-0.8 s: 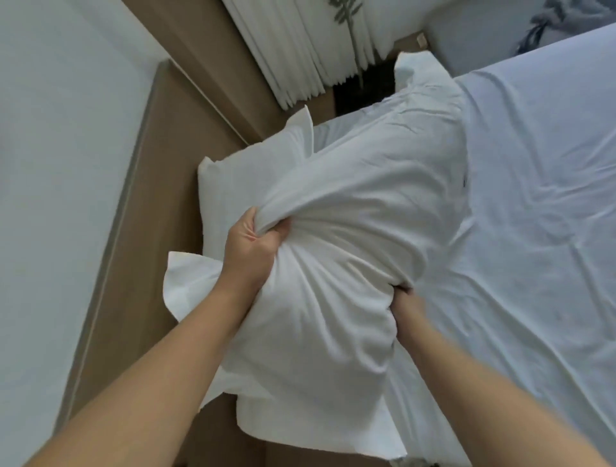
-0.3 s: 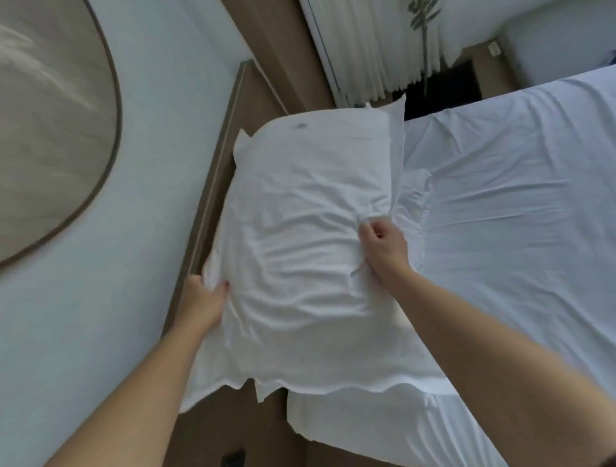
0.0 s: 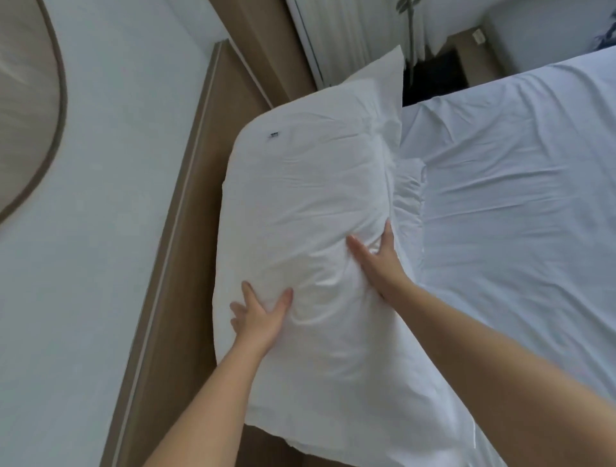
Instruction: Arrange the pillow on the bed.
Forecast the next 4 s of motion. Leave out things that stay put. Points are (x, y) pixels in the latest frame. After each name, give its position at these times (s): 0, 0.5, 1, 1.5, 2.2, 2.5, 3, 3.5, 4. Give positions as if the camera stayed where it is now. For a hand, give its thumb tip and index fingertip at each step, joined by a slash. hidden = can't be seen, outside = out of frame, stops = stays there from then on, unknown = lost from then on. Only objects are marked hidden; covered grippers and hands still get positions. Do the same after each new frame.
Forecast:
white pillow with small logo: (318, 270) (308, 262) (311, 261) (236, 242) (147, 249) (252, 270) (293, 279) (287, 278) (299, 237)
left hand: (290, 288)/(246, 280) (311, 268)/(276, 244) (354, 267)/(291, 238) (173, 200)/(171, 211) outside (92, 226)/(102, 236) (264, 263)/(228, 272) (198, 233)/(202, 243) (280, 240)/(249, 240)
right hand: (346, 238)/(381, 218) (334, 244)/(353, 211) (336, 233)/(338, 227) (304, 260)/(308, 256) (295, 222)/(265, 248) (346, 183)/(346, 171) (328, 256)/(354, 264) (338, 229)/(345, 225) (299, 236)/(312, 205)

